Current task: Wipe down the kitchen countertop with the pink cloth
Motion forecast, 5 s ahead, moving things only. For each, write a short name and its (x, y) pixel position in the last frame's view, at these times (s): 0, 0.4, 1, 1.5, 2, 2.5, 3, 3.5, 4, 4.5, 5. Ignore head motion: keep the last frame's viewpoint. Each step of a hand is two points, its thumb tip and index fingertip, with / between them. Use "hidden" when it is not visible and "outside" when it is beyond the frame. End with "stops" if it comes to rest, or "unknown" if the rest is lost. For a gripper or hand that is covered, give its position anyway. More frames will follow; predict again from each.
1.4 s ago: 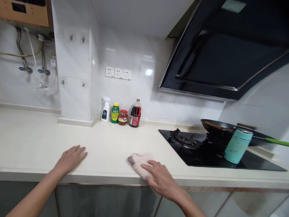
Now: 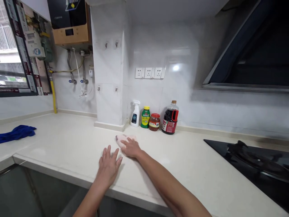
pink cloth: (124, 141) (147, 147) (199, 158) (121, 168) (185, 174) (248, 205) (145, 188) (141, 190) (240, 216) outside (281, 215)
left hand: (120, 159)/(118, 150) (121, 164)/(120, 156) (121, 162)/(120, 160) (111, 153)/(113, 151) (117, 156)/(116, 157) (120, 159)/(118, 158) (118, 158)/(117, 157) (117, 158)/(115, 156) (116, 156)/(115, 156) (117, 157)/(116, 156) (119, 159)/(117, 158)
right hand: (122, 149)/(121, 141) (148, 152)/(146, 146) (194, 163)/(192, 155) (114, 187)/(114, 171) (188, 183)/(184, 171) outside/(252, 208) outside/(140, 187) outside/(137, 186) outside/(240, 210) outside outside/(273, 190)

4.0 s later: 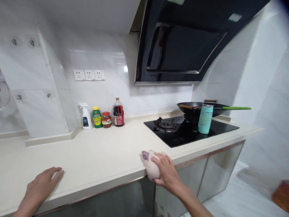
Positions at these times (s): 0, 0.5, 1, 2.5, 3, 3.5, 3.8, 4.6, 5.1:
pink cloth: (152, 164) (189, 153) (156, 152) hidden (179, 156) (167, 159) (129, 171) (157, 165) (157, 167)
right hand: (157, 180)/(151, 160) (196, 163)/(192, 150) (159, 151)/(156, 141) unknown

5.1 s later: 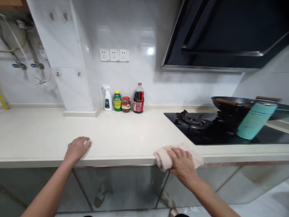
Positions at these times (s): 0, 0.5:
pink cloth: (174, 157) (112, 161)
right hand: (171, 166)/(167, 152) (107, 173)/(103, 154)

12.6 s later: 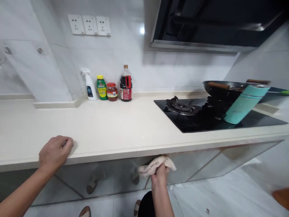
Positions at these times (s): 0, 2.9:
left hand: (69, 139)/(71, 143) (63, 163)/(64, 159)

